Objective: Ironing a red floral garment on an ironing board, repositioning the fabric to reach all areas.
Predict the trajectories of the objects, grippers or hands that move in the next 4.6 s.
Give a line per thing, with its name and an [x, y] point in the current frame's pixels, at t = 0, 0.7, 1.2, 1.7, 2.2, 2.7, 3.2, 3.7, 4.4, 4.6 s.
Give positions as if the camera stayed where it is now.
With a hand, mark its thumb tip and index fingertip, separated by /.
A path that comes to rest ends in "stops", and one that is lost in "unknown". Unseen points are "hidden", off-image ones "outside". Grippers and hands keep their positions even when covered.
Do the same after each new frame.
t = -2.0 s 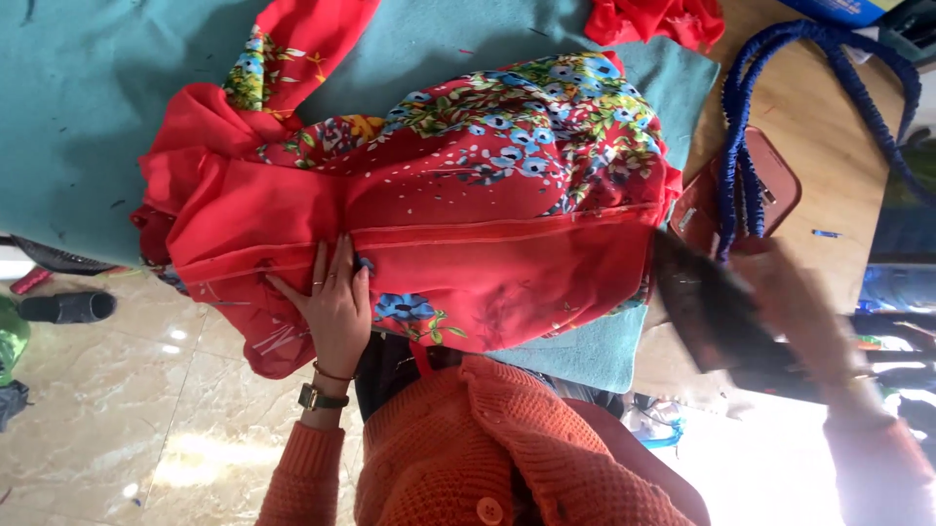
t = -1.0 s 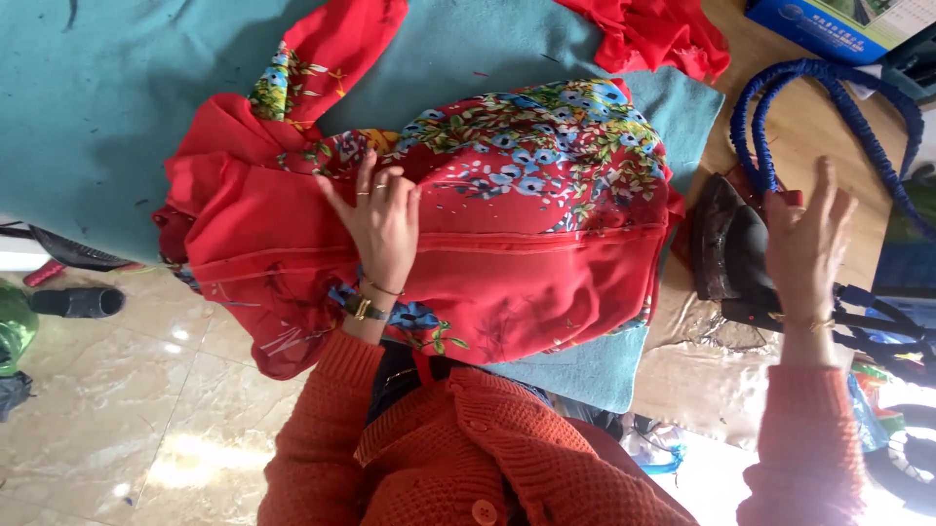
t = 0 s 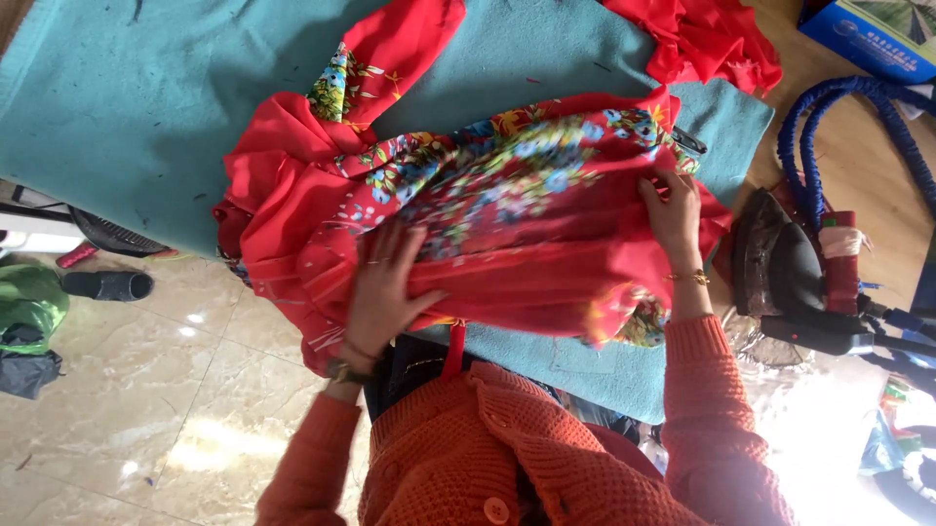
steam iron with blue hose: [793, 270] [793, 270] [793, 270] [793, 270] [793, 270] [793, 270] [797, 264] [777, 267] [644, 175] [700, 198]
left hand: [448, 296]/[425, 224] [484, 216]/[485, 180] [506, 254]/[502, 208] [501, 289]/[495, 241] [509, 310]/[510, 264] [506, 306]/[505, 260] [469, 256]/[459, 212] [467, 251]/[455, 206] stops
right hand: [639, 180]/[651, 168] [651, 135]/[655, 143] [621, 201]/[622, 184] [655, 232]/[656, 214] [710, 248]/[710, 214] [636, 268]/[645, 230] [824, 225]/[836, 218] [808, 234]/[810, 221] [642, 179]/[647, 131] [691, 197]/[705, 157]

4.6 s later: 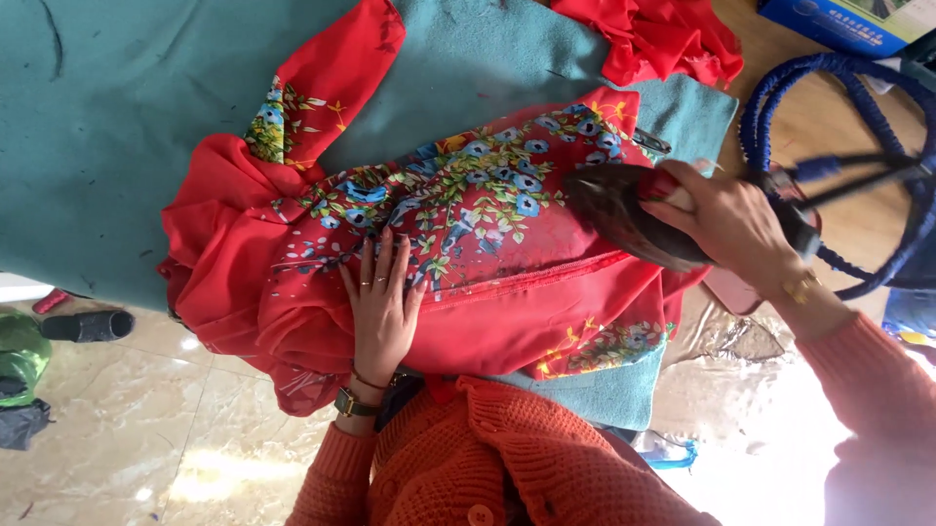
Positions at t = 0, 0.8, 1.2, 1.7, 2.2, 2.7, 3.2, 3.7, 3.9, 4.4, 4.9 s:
steam iron with blue hose: [658, 212] [591, 308] [531, 310] [589, 311] [499, 311] [591, 342] [818, 322] [773, 261] stops
left hand: [426, 282]/[409, 239] [406, 291]/[393, 250] [404, 290]/[394, 249] [401, 291]/[393, 250] [387, 291]/[390, 250] [386, 292]/[386, 245] [426, 298]/[404, 253] [400, 289]/[371, 266] [376, 285]/[371, 291] [272, 319]/[254, 318] [421, 273]/[413, 234]
right hand: [649, 211]/[661, 168] [587, 326]/[594, 282] [511, 340]/[523, 293] [584, 329]/[595, 283] [468, 348]/[482, 301] [584, 358]/[587, 309] [824, 272]/[839, 277] [811, 209]/[805, 220] [824, 197]/[856, 170] [607, 211]/[623, 185] [604, 139]/[610, 158]

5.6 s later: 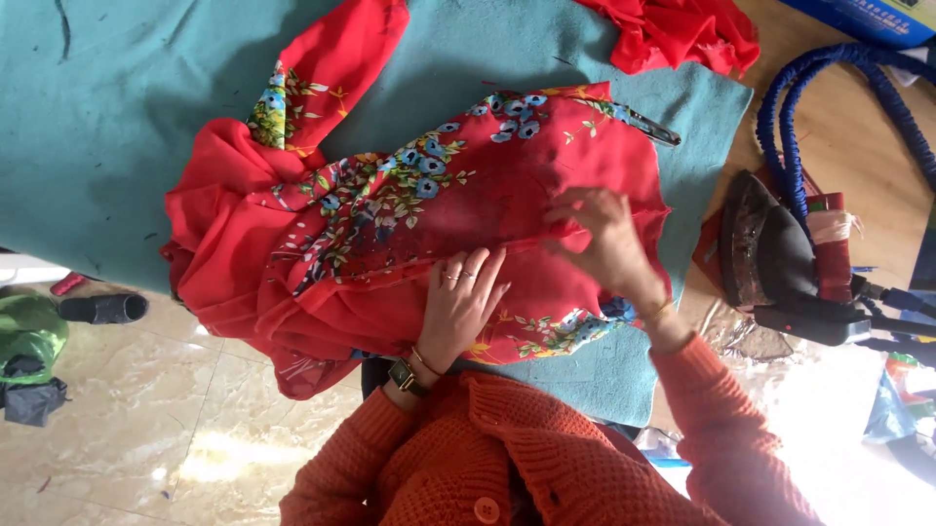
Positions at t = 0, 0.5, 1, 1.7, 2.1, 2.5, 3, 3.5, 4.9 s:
left hand: [506, 284]/[506, 251] [508, 292]/[502, 250] [514, 299]/[519, 264] [430, 264]/[418, 226] [398, 259]/[390, 222] [417, 260]/[394, 218] [534, 327]/[544, 286] [556, 309]/[545, 265] [553, 315]/[534, 265]
right hand: [541, 246]/[547, 214] [638, 196]/[640, 182] [580, 295]/[594, 275] [641, 197]/[655, 185] [655, 180]/[660, 198] [679, 200]/[672, 186] [560, 308]/[563, 272] [572, 301]/[580, 265] [809, 226]/[837, 203]

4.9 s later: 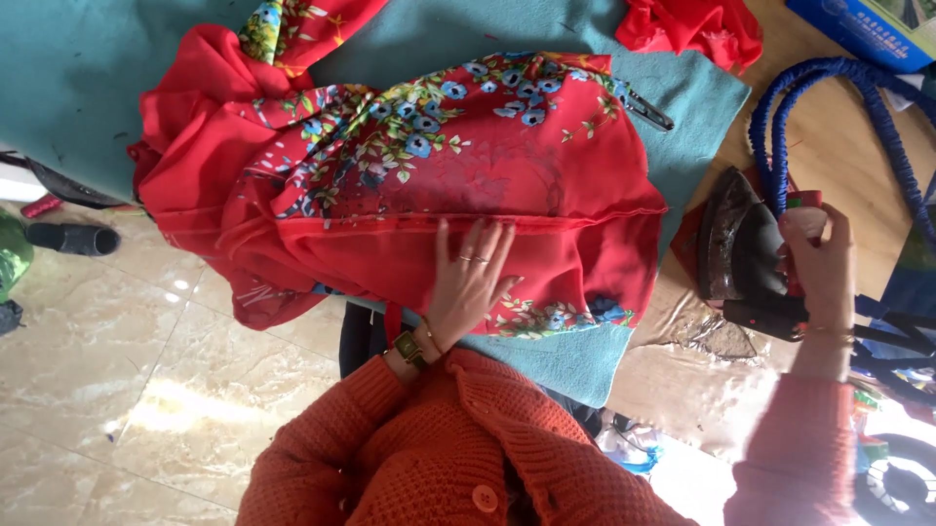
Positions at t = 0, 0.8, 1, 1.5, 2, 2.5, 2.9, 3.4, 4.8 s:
steam iron with blue hose: [755, 256] [582, 272] [539, 270] [485, 265] [592, 278] [492, 270] [598, 341] [792, 318] [745, 267]
left hand: [524, 279]/[510, 225] [441, 271]/[432, 230] [419, 274]/[402, 231] [375, 270]/[347, 223] [378, 270]/[347, 222] [370, 265]/[348, 223] [377, 271]/[353, 224] [387, 274]/[362, 228] [318, 174]/[317, 178]
right hand: [785, 224]/[815, 205] [580, 279]/[603, 244] [540, 281]/[560, 243] [469, 284]/[494, 252] [589, 283]/[623, 265] [469, 294]/[499, 261] [641, 339]/[591, 316] [803, 267]/[833, 290] [490, 298]/[516, 263]

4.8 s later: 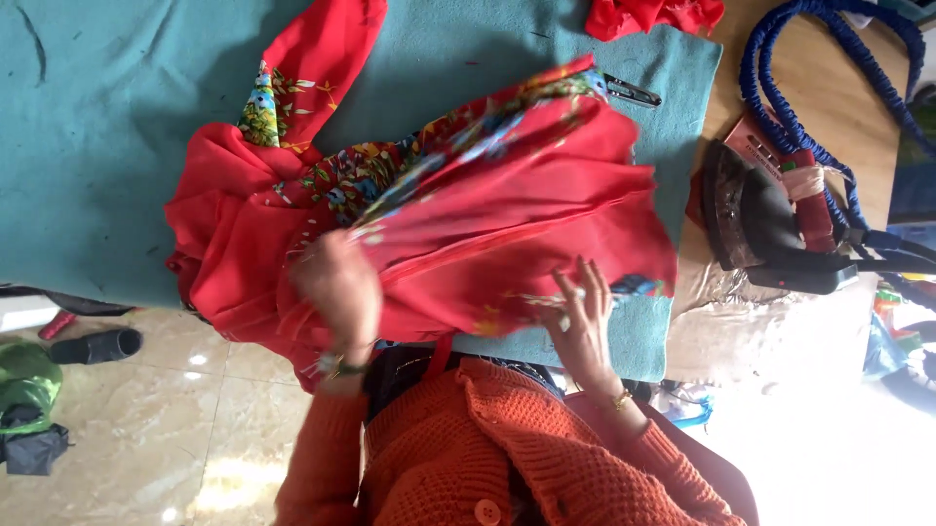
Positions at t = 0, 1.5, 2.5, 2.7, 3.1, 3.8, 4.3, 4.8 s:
red floral garment: [424, 219] [415, 228] [421, 241] [426, 238] [433, 226] [431, 223] [425, 220] [437, 225]
left hand: [347, 237]/[346, 241] [410, 218]/[405, 194] [448, 198]/[459, 206] [460, 187]/[465, 188] [456, 221]/[444, 194] [409, 164]/[377, 121] [529, 275]/[525, 239] [536, 286]/[524, 250]
right hand: [535, 310]/[554, 273] [591, 220]/[589, 183] [612, 284]/[619, 253] [633, 245]/[640, 223] [625, 231]/[653, 209] [675, 166]/[687, 138] [643, 274]/[653, 259] [582, 272]/[585, 251]

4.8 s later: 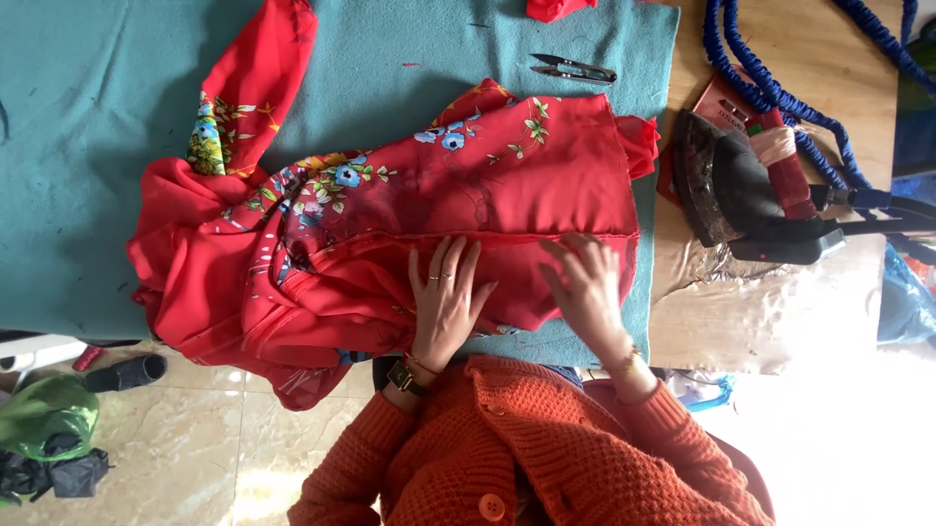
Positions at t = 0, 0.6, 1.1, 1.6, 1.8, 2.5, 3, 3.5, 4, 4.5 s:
steam iron with blue hose: [743, 186] [743, 186] [743, 186] [743, 186] [743, 186] [740, 184] [691, 271] [621, 280] [579, 275] [695, 305]
left hand: [498, 282]/[480, 247] [516, 276]/[504, 241] [594, 271]/[583, 234] [592, 276]/[589, 236] [593, 276]/[590, 237] [533, 275]/[525, 252] [477, 283]/[451, 240] [446, 280]/[430, 241] [435, 276]/[421, 240] [434, 276]/[418, 239]
right hand: [542, 263]/[542, 241] [650, 239]/[666, 220] [630, 237]/[644, 214] [621, 233]/[632, 210] [646, 235]/[658, 211] [747, 146]/[772, 150] [712, 247]/[708, 222] [614, 281]/[630, 240] [569, 283]/[587, 241] [692, 285]/[716, 277]

